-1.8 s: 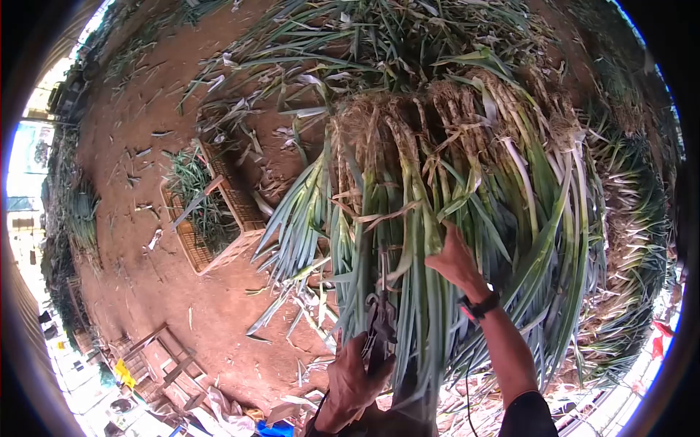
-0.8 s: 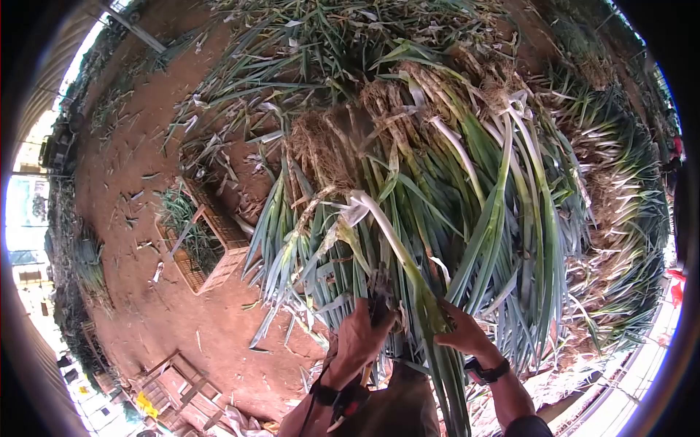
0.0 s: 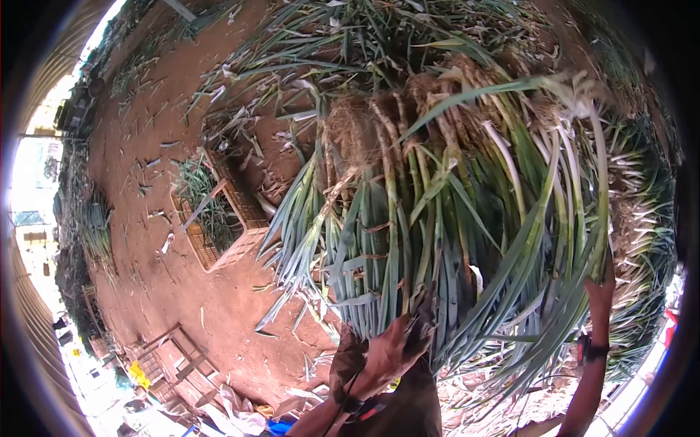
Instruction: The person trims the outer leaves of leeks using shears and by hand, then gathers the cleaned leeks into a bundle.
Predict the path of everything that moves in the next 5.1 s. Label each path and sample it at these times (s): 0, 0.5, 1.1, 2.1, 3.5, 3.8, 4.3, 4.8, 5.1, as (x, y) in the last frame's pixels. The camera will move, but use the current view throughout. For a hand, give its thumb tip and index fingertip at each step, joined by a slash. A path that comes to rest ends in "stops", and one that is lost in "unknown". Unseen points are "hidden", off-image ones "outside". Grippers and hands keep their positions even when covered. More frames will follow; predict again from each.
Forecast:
dark metal trimming tool (shears): (421, 317) (279, 323) (268, 334) (438, 361) (459, 234) (453, 277) (406, 318) (353, 316) (404, 329)
leek: (314, 232) (298, 228) (331, 227) (456, 302) (452, 309) (490, 284) (582, 222) (567, 205) (567, 205)
leek: hidden hidden hidden hidden hidden hidden (397, 205) (392, 217) (427, 263)
left hand: (426, 341)/(411, 318) (293, 341)/(276, 330) (281, 355)/(263, 340) (438, 388)/(426, 373) (461, 258)/(443, 244) (464, 293)/(449, 281) (407, 341)/(392, 322) (363, 340)/(345, 321) (406, 361)/(394, 344)
right hand: (587, 282)/(607, 252) (282, 248)/(295, 237) (318, 235)/(318, 228) (443, 333)/(470, 293) (447, 329)/(458, 309) (489, 311)/(500, 281) (567, 237)/(585, 221) (395, 249)/(403, 233) (431, 302)/(440, 283)

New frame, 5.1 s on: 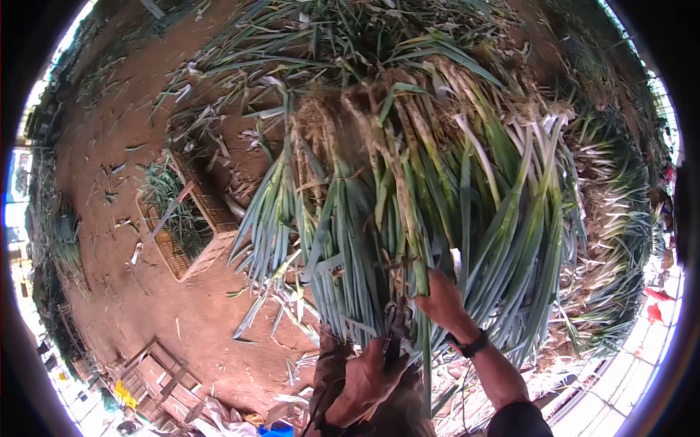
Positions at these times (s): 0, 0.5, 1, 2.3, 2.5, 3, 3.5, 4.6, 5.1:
dark metal trimming tool (shears): (396, 326) (441, 289) (443, 357) (423, 298) (341, 294) (344, 308) (408, 349) (418, 234) (435, 287)
leek: (417, 257) (469, 287) (473, 294) (593, 236) (547, 204) hidden hidden hidden hidden
leek: hidden hidden hidden hidden hidden (414, 184) (429, 277) (437, 283) (557, 245)
left hand: (402, 357)/(388, 342) (449, 310)/(431, 300) (449, 388)/(435, 368) (423, 328)/(413, 309) (353, 319)/(335, 306) (356, 332)/(332, 314) (412, 374)/(396, 353) (426, 256)/(406, 253) (447, 320)/(435, 300)
right hand: (419, 296)/(426, 276) (445, 328)/(448, 306) (450, 319)/(454, 300) (576, 265)/(574, 251) (546, 252)/(556, 229) (405, 211)/(412, 205) (435, 295)/(431, 292) (434, 307)/(438, 307) (558, 269)/(554, 269)

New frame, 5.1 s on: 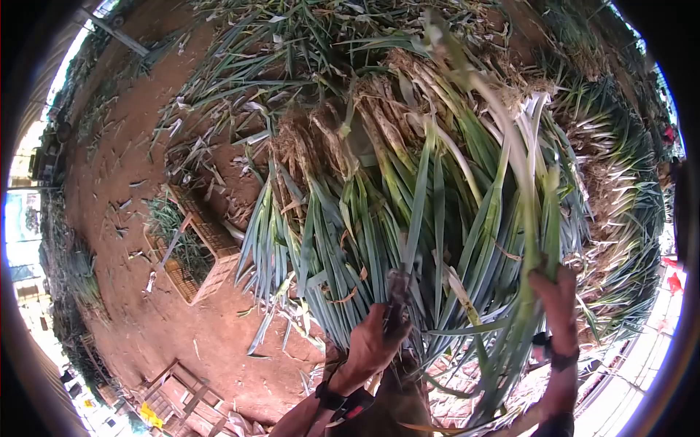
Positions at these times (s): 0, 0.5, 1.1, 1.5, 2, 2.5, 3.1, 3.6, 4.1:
dark metal trimming tool (shears): (397, 300) (332, 302) (323, 308) (351, 317) (399, 273) (399, 257) (393, 280) (328, 294) (328, 311)
leek: (532, 246) (525, 199) hidden hidden hidden hidden hidden hidden hidden
thin leek: hidden hidden (365, 184) (394, 242) (417, 290) (424, 289) (489, 281) (479, 218) (479, 218)
left hand: (412, 333)/(397, 313) (343, 328)/(320, 306) (332, 336)/(308, 316) (358, 342)/(338, 323) (406, 293)/(388, 287) (408, 271)/(389, 271) (403, 307)/(387, 296) (338, 320)/(313, 301) (334, 333)/(310, 313)
right hand: (534, 274)/(532, 273) (504, 234)/(508, 230) (354, 202)/(364, 201) (387, 265)/(394, 249) (422, 322)/(425, 300) (431, 323)/(439, 301) (492, 330)/(494, 305) (392, 254)/(390, 237) (383, 242)/(393, 224)

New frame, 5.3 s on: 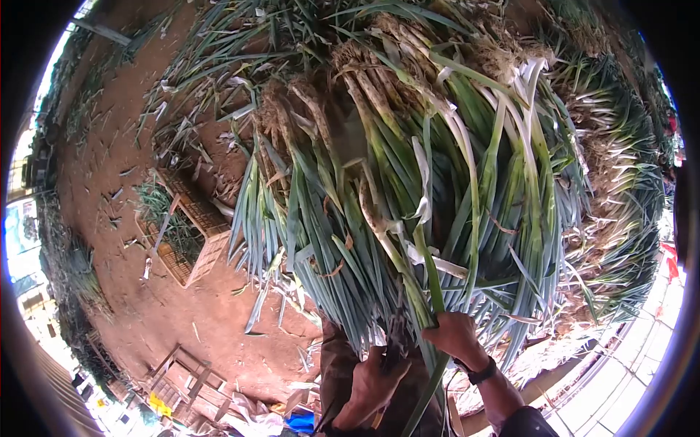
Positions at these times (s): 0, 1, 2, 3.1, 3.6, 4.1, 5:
dark metal trimming tool (shears): (396, 341) (355, 232) (320, 300) (393, 368) (366, 271) (371, 229) (384, 254)
leek: (416, 297) (431, 264) (500, 198) stops
leek: (337, 169) (337, 169) (334, 174) (404, 285) (416, 301) (421, 294) (458, 256)
left hand: (407, 360)/(389, 350) (367, 248)/(354, 248) (316, 326)/(293, 303) (403, 392)/(384, 382) (380, 292)/(363, 294) (383, 247)/(368, 251) (410, 276)/(390, 278)
right hand: (425, 333)/(438, 329) (450, 327)/(455, 321) (334, 193)/(347, 177) (410, 314)/(424, 277) (422, 318)/(436, 282) (424, 314)/(438, 280) (468, 289)/(466, 259)

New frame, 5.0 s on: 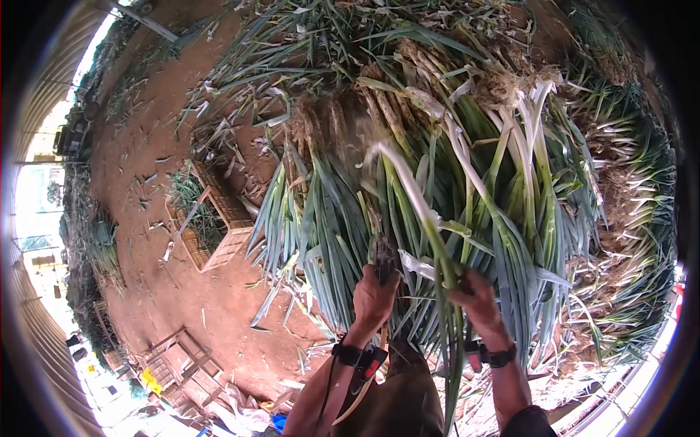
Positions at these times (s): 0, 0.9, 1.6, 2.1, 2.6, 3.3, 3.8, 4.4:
dark metal trimming tool (shears): (382, 258) (388, 178) (371, 156) (371, 156) (371, 156) (371, 156) (371, 156) hidden
bundle of peeled leeks: hidden (521, 201) (516, 190) (516, 190) (515, 195) (503, 204) (491, 205) (425, 223)
left hand: (396, 276)/(378, 277) (399, 203)/(385, 172) (489, 185)/(478, 184) (490, 178)/(477, 179) (512, 187)/(497, 187) (503, 186)/(496, 186) (475, 207)/(477, 209) (415, 255)/(422, 238)
right hand: (449, 295)/(451, 267) (512, 248)/(534, 218) (549, 172)/(555, 173) (540, 184)/(553, 167) (530, 199)/(537, 183) (522, 197)/(519, 187) (523, 187)/(516, 197) (474, 208)/(458, 208)

